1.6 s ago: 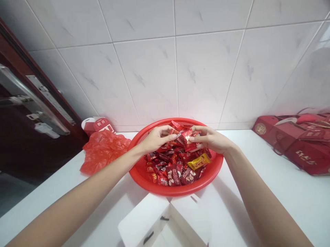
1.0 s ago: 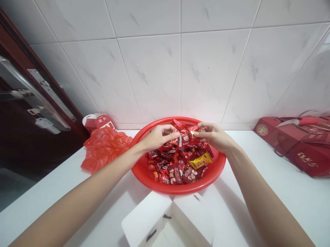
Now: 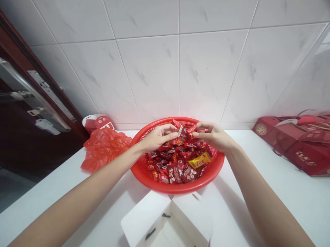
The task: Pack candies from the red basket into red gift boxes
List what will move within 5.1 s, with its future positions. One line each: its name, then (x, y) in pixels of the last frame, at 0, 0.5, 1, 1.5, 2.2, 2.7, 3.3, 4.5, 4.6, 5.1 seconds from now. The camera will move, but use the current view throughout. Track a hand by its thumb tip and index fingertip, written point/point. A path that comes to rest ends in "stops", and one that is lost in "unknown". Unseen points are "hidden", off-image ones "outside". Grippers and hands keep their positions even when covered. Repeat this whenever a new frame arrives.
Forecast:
red gift box with cord handles: (168, 223) (168, 223) (168, 223) (168, 223) (168, 223) (168, 223) (168, 223) outside outside outside
bunch of red wrapped candies: (186, 132) (189, 127) (191, 126) (190, 127) (190, 127) (189, 127) (191, 126) outside outside outside
left hand: (181, 133)/(178, 134) (168, 156)/(172, 141) (172, 170)/(186, 167) (162, 141)/(167, 140) (169, 130)/(166, 127) (161, 139)/(164, 138) (163, 150)/(166, 151) (144, 244)/(156, 219) outside/(152, 221) outside/(152, 230)
right hand: (193, 134)/(193, 131) (196, 127)/(199, 125) (197, 126)/(199, 124) (197, 126)/(199, 125) (196, 126)/(200, 125) (196, 127)/(199, 125) (198, 125)/(201, 124) outside outside outside

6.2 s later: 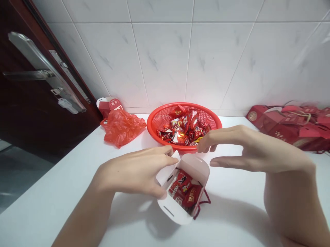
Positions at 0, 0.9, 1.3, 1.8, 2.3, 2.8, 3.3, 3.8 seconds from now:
red gift box with cord handles: (183, 191) (184, 186) (184, 189) (182, 190) (183, 190) (183, 189) (184, 193) (213, 233)
right hand: (211, 165)/(198, 158) (193, 180)/(195, 156) (195, 180)/(190, 166) (194, 183)/(185, 178) (196, 178)/(191, 168) (200, 178)/(194, 166) (213, 183)/(210, 164) (211, 186)/(209, 172)

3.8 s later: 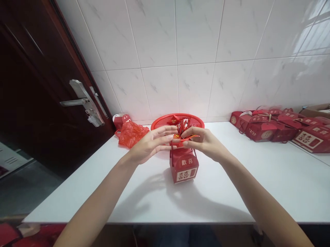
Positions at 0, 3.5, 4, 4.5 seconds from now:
red gift box with cord handles: (184, 165) (275, 139) stops
red gift box with cartoon couple: hidden hidden (160, 173) (176, 158)
right hand: (182, 143)/(183, 141) (180, 180)/(177, 185) (189, 159)/(184, 153) (189, 164)/(188, 152)

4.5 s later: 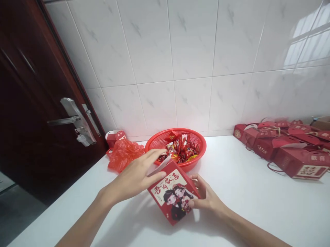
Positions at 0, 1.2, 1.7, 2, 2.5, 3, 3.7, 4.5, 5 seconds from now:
bunch of red wrapped candies: hidden hidden hidden hidden (187, 146) (187, 131) (193, 131) stops
left hand: (166, 172)/(168, 152) (183, 150)/(186, 146) (185, 150)/(188, 147) (184, 155)/(189, 145) (186, 148)/(189, 144) (188, 132)/(187, 131) (179, 150)/(180, 147) (182, 125)/(183, 125) unknown

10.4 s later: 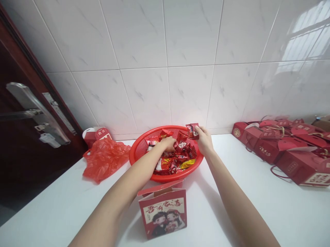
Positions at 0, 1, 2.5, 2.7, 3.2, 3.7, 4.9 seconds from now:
left hand: (176, 150)/(176, 146) (175, 143)/(180, 140) (175, 154)/(175, 150) (182, 136)/(179, 134) (182, 130)/(181, 129) (185, 136)/(184, 136) (173, 162)/(182, 159)

